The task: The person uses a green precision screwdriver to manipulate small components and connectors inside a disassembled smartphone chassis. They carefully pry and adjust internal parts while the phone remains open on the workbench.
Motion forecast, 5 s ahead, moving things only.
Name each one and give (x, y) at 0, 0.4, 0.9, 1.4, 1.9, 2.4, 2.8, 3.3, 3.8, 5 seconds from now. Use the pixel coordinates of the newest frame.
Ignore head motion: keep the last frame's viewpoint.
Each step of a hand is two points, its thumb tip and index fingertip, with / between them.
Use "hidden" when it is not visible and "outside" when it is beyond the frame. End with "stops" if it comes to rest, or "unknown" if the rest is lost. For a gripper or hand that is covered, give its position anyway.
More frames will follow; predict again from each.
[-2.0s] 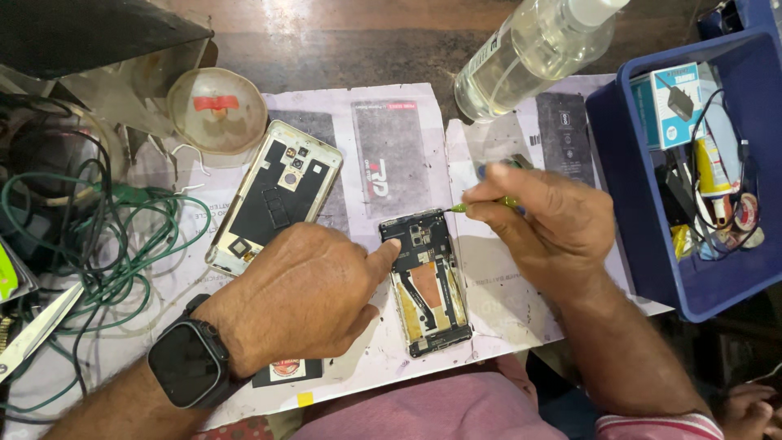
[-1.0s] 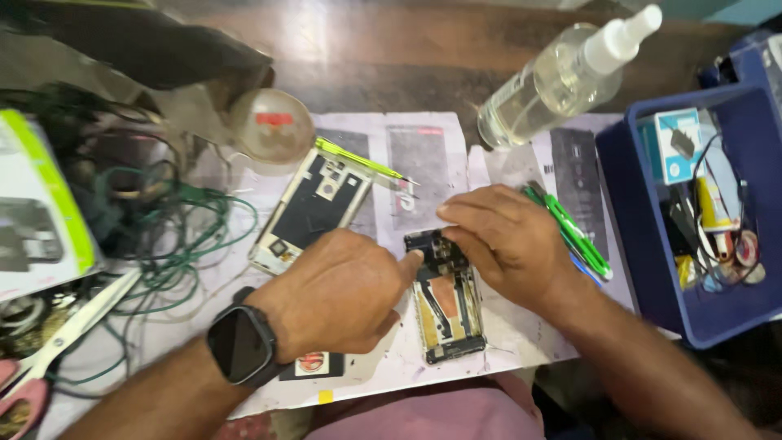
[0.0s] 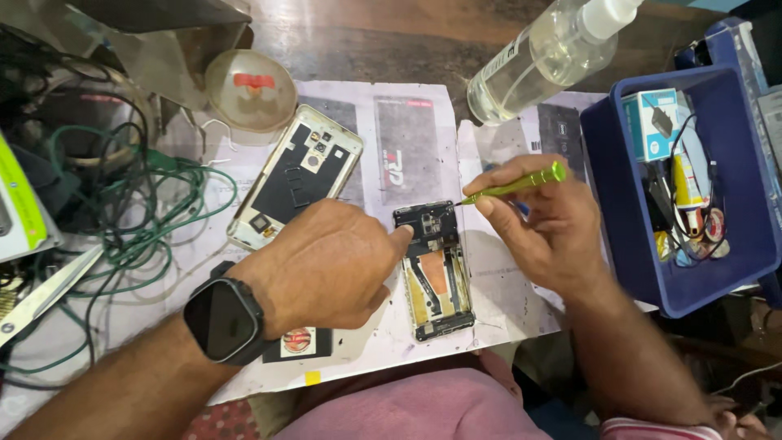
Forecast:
green precision screwdriver: (513, 186) (502, 178) (502, 174) (499, 183) (500, 189) (500, 187) (494, 190) (501, 180) (501, 174) (513, 166)
right hand: (481, 203)/(493, 172) (475, 206)/(530, 155) (474, 199)/(528, 153) (483, 200)/(505, 162) (472, 201)/(501, 173) (487, 198)/(502, 169) (485, 194)/(506, 175) (494, 195)/(511, 151) (503, 180)/(521, 144) (506, 193)/(522, 162)

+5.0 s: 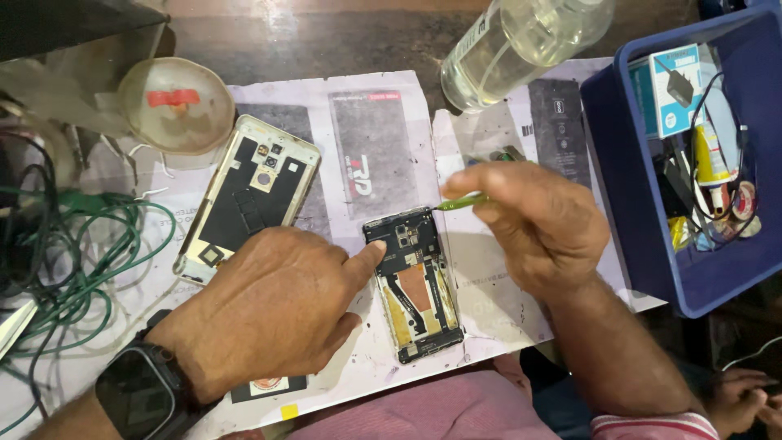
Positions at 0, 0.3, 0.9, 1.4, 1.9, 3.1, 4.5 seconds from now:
green precision screwdriver: (475, 198) (466, 203) (469, 204) (464, 219) (477, 202) hidden (414, 203)
left hand: (344, 322)/(365, 250) (345, 322)/(368, 251) (340, 325)/(370, 251) (340, 323)/(369, 252) (339, 327)/(366, 254) (335, 321)/(357, 258) (354, 268)/(338, 268)
right hand: (479, 217)/(490, 188) (478, 217)/(485, 194) (475, 207)/(489, 175) (456, 228)/(472, 202) (477, 214)/(497, 186) (421, 219)/(426, 210) (383, 222)/(387, 235)

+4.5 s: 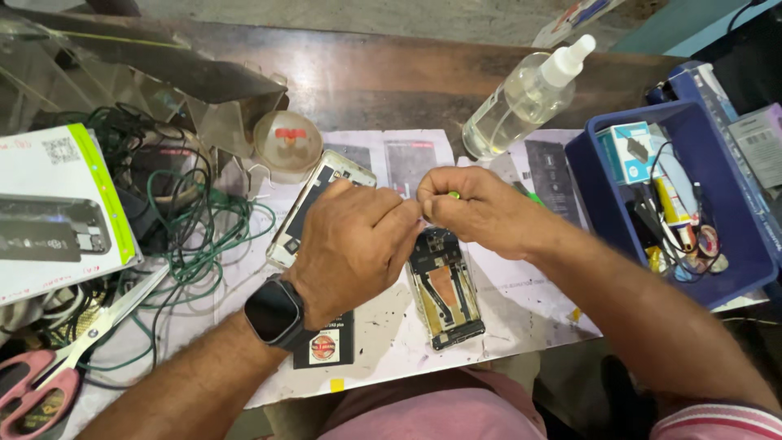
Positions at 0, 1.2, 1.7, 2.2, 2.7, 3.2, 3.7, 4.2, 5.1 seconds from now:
green precision screwdriver: (453, 196) (508, 182) (502, 185) (500, 186) (496, 183) (494, 191) stops
right hand: (430, 211)/(433, 220) (542, 167)/(551, 142) (541, 169)/(547, 156) (536, 170)/(543, 160) (533, 167)/(541, 150) (538, 177)/(543, 159) (498, 187)/(525, 146) (499, 186)/(527, 147) (496, 188)/(526, 160)

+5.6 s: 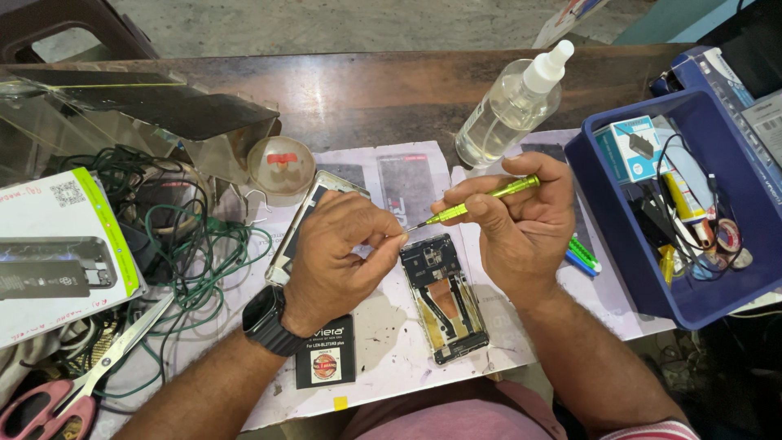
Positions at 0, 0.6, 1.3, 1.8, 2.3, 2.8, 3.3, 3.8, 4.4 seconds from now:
green precision screwdriver: (478, 202) (512, 226) (500, 263) (493, 263) (504, 256) (508, 247) (508, 242) (509, 237) (498, 252)
left hand: (402, 238)/(394, 240) (401, 276)/(400, 256) (393, 285)/(391, 277) (396, 285)/(395, 275) (399, 281)/(390, 276) (402, 268)/(390, 268) (400, 270)/(419, 258) (402, 273)/(429, 258) (405, 268)/(395, 268)
right hand: (480, 201)/(508, 165) (511, 224)/(545, 201) (494, 263)/(520, 240) (487, 267)/(512, 241) (500, 257)/(527, 236) (504, 252)/(528, 223) (505, 248)/(526, 219) (503, 241)/(525, 214) (492, 255)/(520, 229)

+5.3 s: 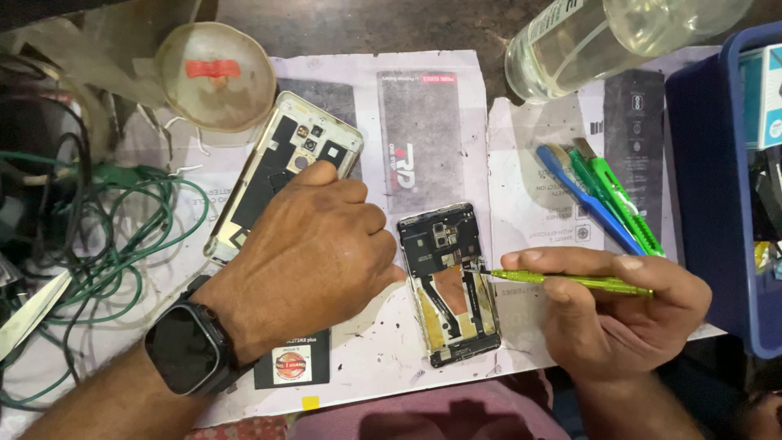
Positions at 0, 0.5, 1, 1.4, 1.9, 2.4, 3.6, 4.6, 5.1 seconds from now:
green precision screwdriver: (566, 281) (561, 288) (561, 294) (566, 285) (556, 284) (546, 274) (555, 292) (548, 304) (547, 298)
left hand: (396, 277)/(360, 265) (395, 276)/(360, 263) (394, 281)/(357, 264) (395, 283)/(360, 261) (397, 290)/(357, 262) (397, 284)/(361, 259) (433, 308)/(426, 292) (434, 285)/(411, 291) (430, 298)/(426, 265)
right hand: (558, 283)/(621, 257) (561, 291)/(622, 258) (563, 304)/(609, 266) (562, 289)/(626, 265) (550, 282)/(617, 261) (538, 268)/(594, 253) (562, 288)/(629, 269) (526, 294)/(619, 279) (531, 287)/(616, 280)

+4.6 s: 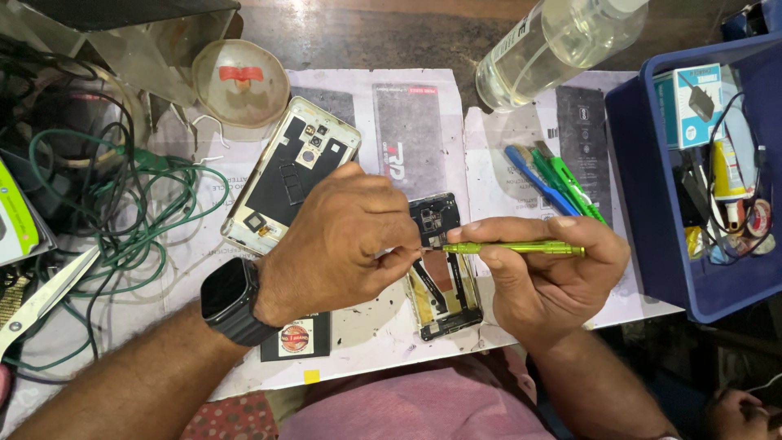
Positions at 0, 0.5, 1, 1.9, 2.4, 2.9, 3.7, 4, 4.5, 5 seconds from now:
green precision screwdriver: (510, 248) (510, 248) (523, 257) (507, 251) (506, 253) (505, 252) (486, 260) (481, 263) stops
left hand: (419, 249)/(400, 251) (416, 265)/(411, 233) (406, 253)/(403, 242) (406, 256)/(412, 232) (405, 257)/(414, 231) (405, 256)/(413, 231) (402, 256)/(413, 235) (397, 252)/(411, 235) stops
right hand: (493, 247)/(557, 217) (497, 245)/(557, 222) (506, 254)/(560, 235) (493, 250)/(538, 229) (494, 251)/(539, 231) (490, 252)/(536, 231) (474, 266)/(500, 235) (472, 272)/(494, 242) (464, 264)/(492, 237) (470, 258)/(491, 232)

